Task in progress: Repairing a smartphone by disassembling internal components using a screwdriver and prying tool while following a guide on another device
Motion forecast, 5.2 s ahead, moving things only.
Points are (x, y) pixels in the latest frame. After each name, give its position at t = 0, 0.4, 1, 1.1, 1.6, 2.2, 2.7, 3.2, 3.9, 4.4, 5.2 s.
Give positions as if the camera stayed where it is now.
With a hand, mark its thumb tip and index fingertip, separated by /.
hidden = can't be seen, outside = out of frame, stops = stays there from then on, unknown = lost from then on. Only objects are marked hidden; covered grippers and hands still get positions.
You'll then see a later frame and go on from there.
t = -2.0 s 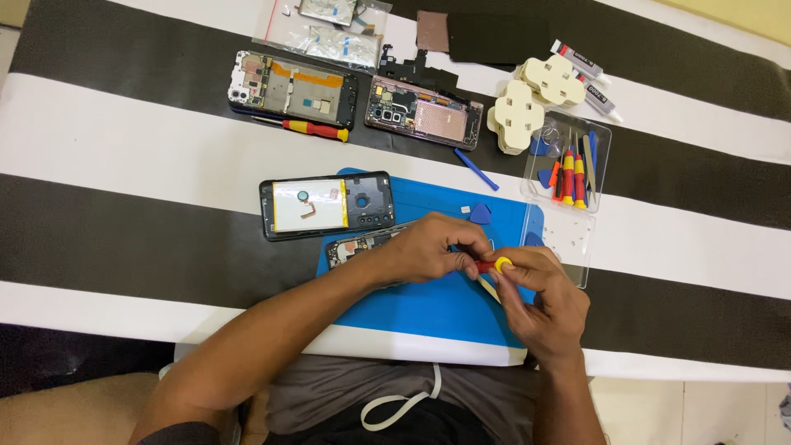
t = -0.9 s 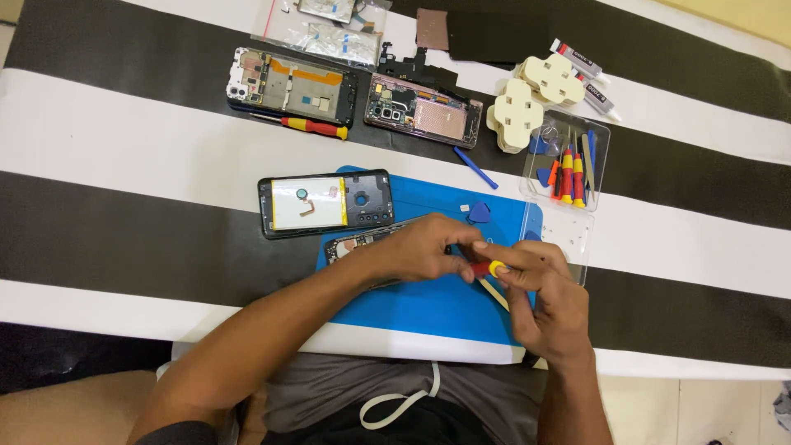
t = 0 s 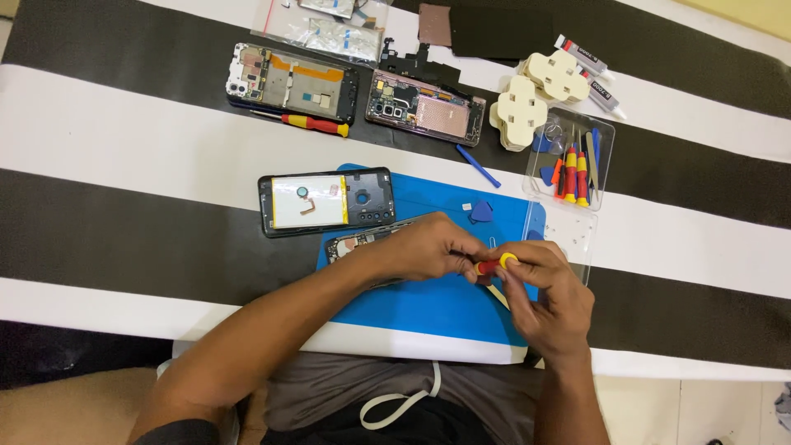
red and yellow screwdriver: (491, 266) (489, 261) (490, 260) (490, 259) (490, 261) (490, 260) (489, 268) (488, 266) (478, 259) (464, 239) (462, 216)
metal tweezers: (497, 294) (497, 294) (497, 294) (497, 294) (497, 294) (497, 294) (497, 294) (497, 294) (487, 285) (488, 285) (487, 273)
opened smartphone with exposed circuit board: (368, 246) (365, 244) (367, 243) (367, 242) (368, 244) (367, 244) (368, 246) (366, 245) (388, 259) stops
left hand: (481, 277)/(490, 272) (477, 270)/(494, 262) (474, 264)/(497, 259) (474, 264)/(497, 259) (475, 265)/(498, 260) (478, 265)/(499, 260) (479, 271)/(491, 266) (478, 282)/(500, 245) (476, 290)/(476, 264) (472, 271)/(476, 248) (476, 246)/(476, 223)
right hand: (498, 266)/(506, 265) (499, 259)/(505, 258) (498, 256)/(501, 259) (500, 256)/(503, 261) (501, 257)/(504, 262) (501, 257)/(504, 262) (508, 267)/(503, 279) (498, 271)/(498, 275) (488, 280)/(493, 273) (484, 291)/(493, 283) (547, 254)/(552, 263)

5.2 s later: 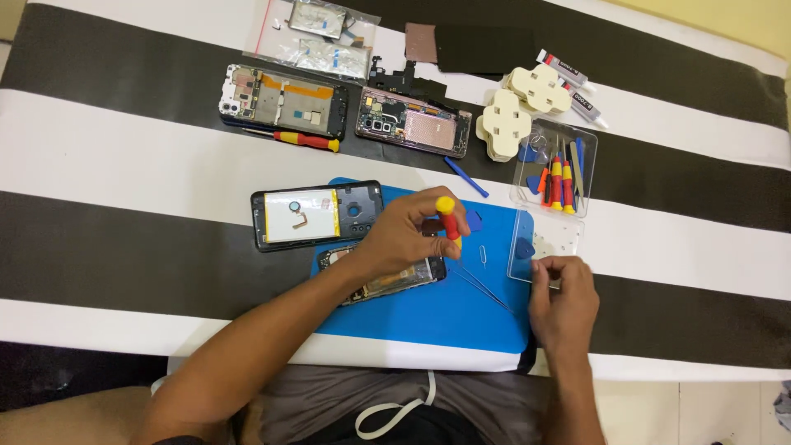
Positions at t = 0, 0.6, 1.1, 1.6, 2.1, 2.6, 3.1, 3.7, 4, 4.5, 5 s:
red and yellow screwdriver: (451, 226) (477, 266) (482, 281) (487, 281) (475, 279) (474, 280) (454, 282) (461, 277) (459, 277) (459, 276) (459, 283)
opened smartphone with exposed circuit board: (388, 272) (388, 272) (388, 273) (389, 277) (387, 278) (388, 278) (386, 279) (376, 287) stops
left hand: (465, 255)/(465, 233) (472, 282)/(484, 264) (429, 257)/(466, 226) (422, 256)/(448, 240) (429, 257)/(443, 241) (428, 256)/(442, 241) (426, 257)/(446, 243) (462, 280)/(481, 279) (461, 282)/(485, 271) (456, 300)/(483, 256) (459, 285)/(472, 290)
right hand: (537, 262)/(542, 270) (461, 269)/(466, 239) (483, 283)/(498, 253) (480, 284)/(512, 260) (469, 277)/(495, 252) (466, 277)/(492, 255) (463, 283)/(455, 274) (471, 280)/(459, 261) (472, 280)/(460, 264) stops

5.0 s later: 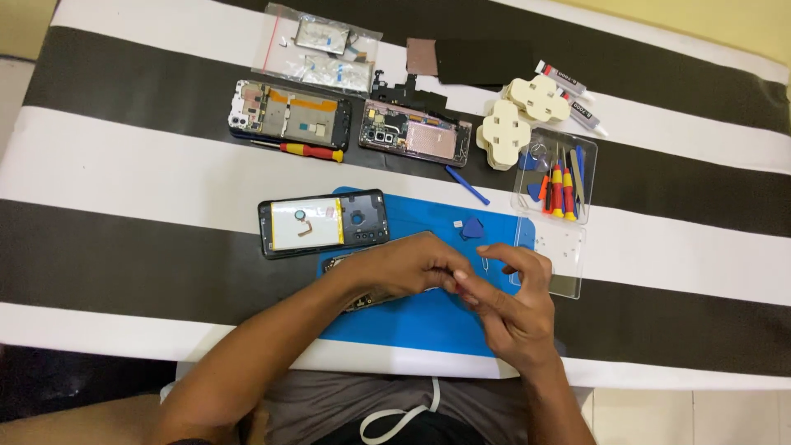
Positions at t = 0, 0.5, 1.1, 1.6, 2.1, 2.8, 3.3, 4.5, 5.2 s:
red and yellow screwdriver: (460, 289) (455, 286) (452, 277) (456, 281) (450, 270) (445, 260) (433, 236) (509, 255) (500, 261)
metal tweezers: (474, 290) (474, 290) (474, 290) (474, 290) (478, 294) (466, 302) (445, 272) (471, 293) (471, 293)
opened smartphone with exposed circuit board: (377, 289) (388, 281) (388, 281) (388, 281) (388, 281) (388, 281) (388, 281) (393, 259) (410, 263)
left hand: (460, 291)/(473, 296) (454, 309)/(481, 279) (459, 304)/(473, 284) (458, 313)/(459, 281) (456, 304)/(446, 269) (455, 292)/(445, 260) (451, 269)/(435, 239) (428, 299)/(415, 233) (440, 303)/(441, 243)
right hand: (471, 287)/(463, 273) (470, 289)/(460, 276) (468, 285)/(453, 273) (485, 295)/(501, 262) (477, 302)/(484, 290) (460, 305)/(464, 297) (448, 285)/(443, 283) (509, 265)/(537, 235) (486, 270)/(526, 247)

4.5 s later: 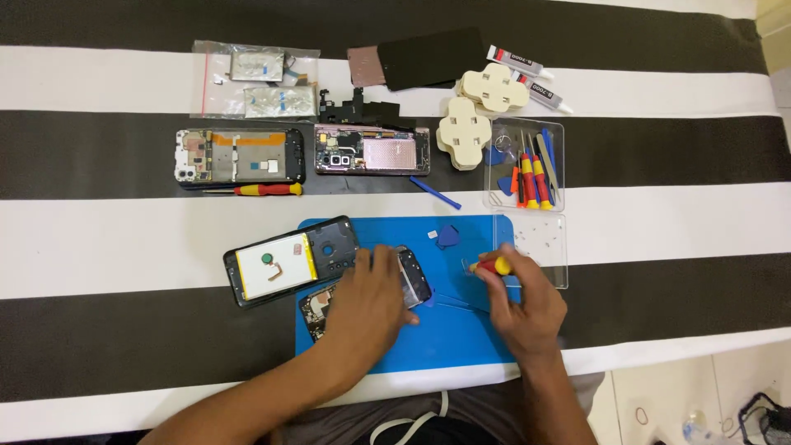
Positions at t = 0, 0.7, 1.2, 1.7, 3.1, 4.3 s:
red and yellow screwdriver: (487, 266) (480, 271) (470, 261) (467, 263) (450, 267) (450, 266)
opened smartphone with exposed circuit board: (366, 294) (386, 291) (386, 294) (384, 292) (378, 304) (378, 304)
left hand: (416, 318)/(392, 254) (429, 319)/(421, 258) (424, 317)/(420, 257) (426, 315)/(419, 257) (459, 294)/(457, 264) (455, 291)/(461, 257)
right hand: (489, 274)/(511, 242) (469, 281)/(502, 255) (462, 265)/(497, 236) (456, 268)/(490, 239) (454, 266)/(458, 253) (455, 268)/(458, 258)

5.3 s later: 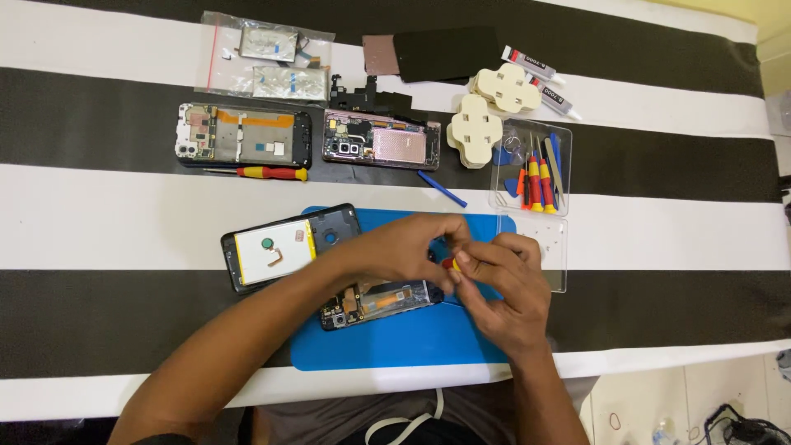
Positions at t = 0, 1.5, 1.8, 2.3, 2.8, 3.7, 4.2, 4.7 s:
red and yellow screwdriver: (450, 263) (454, 261) (452, 253) (442, 247) (441, 239) (440, 229) (438, 221) (426, 207)
metal tweezers: (455, 303) (455, 303) (455, 303) (476, 296) (464, 283) (468, 286) (539, 275) (479, 303)
left hand: (460, 293)/(464, 258) (451, 268)/(453, 269) (452, 290)/(456, 254) (451, 289)/(457, 267) (454, 279)/(457, 257) (456, 274)/(450, 249) (471, 252)/(470, 227) (460, 233)/(457, 217)
right hand: (452, 265)/(455, 256) (461, 266)/(463, 256) (479, 298)/(486, 276) (479, 303)/(480, 295) (453, 287)/(454, 277) (459, 286)/(461, 282) (544, 283)/(543, 287) (467, 294)/(471, 277)

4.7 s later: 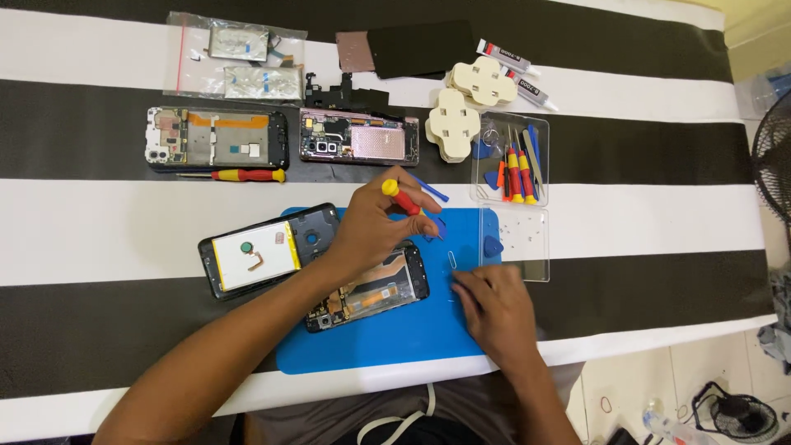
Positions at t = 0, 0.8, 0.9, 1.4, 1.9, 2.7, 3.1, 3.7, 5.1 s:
red and yellow screwdriver: (407, 204) (405, 220) (413, 229) (483, 254) (459, 262) (458, 268) (459, 269) (445, 275) (447, 278)
left hand: (442, 228)/(438, 212) (442, 252)/(436, 223) (444, 267)/(439, 239) (416, 282)/(420, 230) (401, 296)/(411, 262) (400, 295)/(414, 261) (398, 294)/(414, 261) (437, 275)/(449, 277) (458, 310)/(470, 272)
right hand: (454, 289)/(456, 272) (513, 264)/(506, 251) (497, 257)/(492, 249) (486, 260)/(522, 219) (457, 261)/(473, 236) (456, 263)/(469, 244) (461, 264)/(473, 245) (446, 277)/(440, 257) (460, 287)/(458, 269)

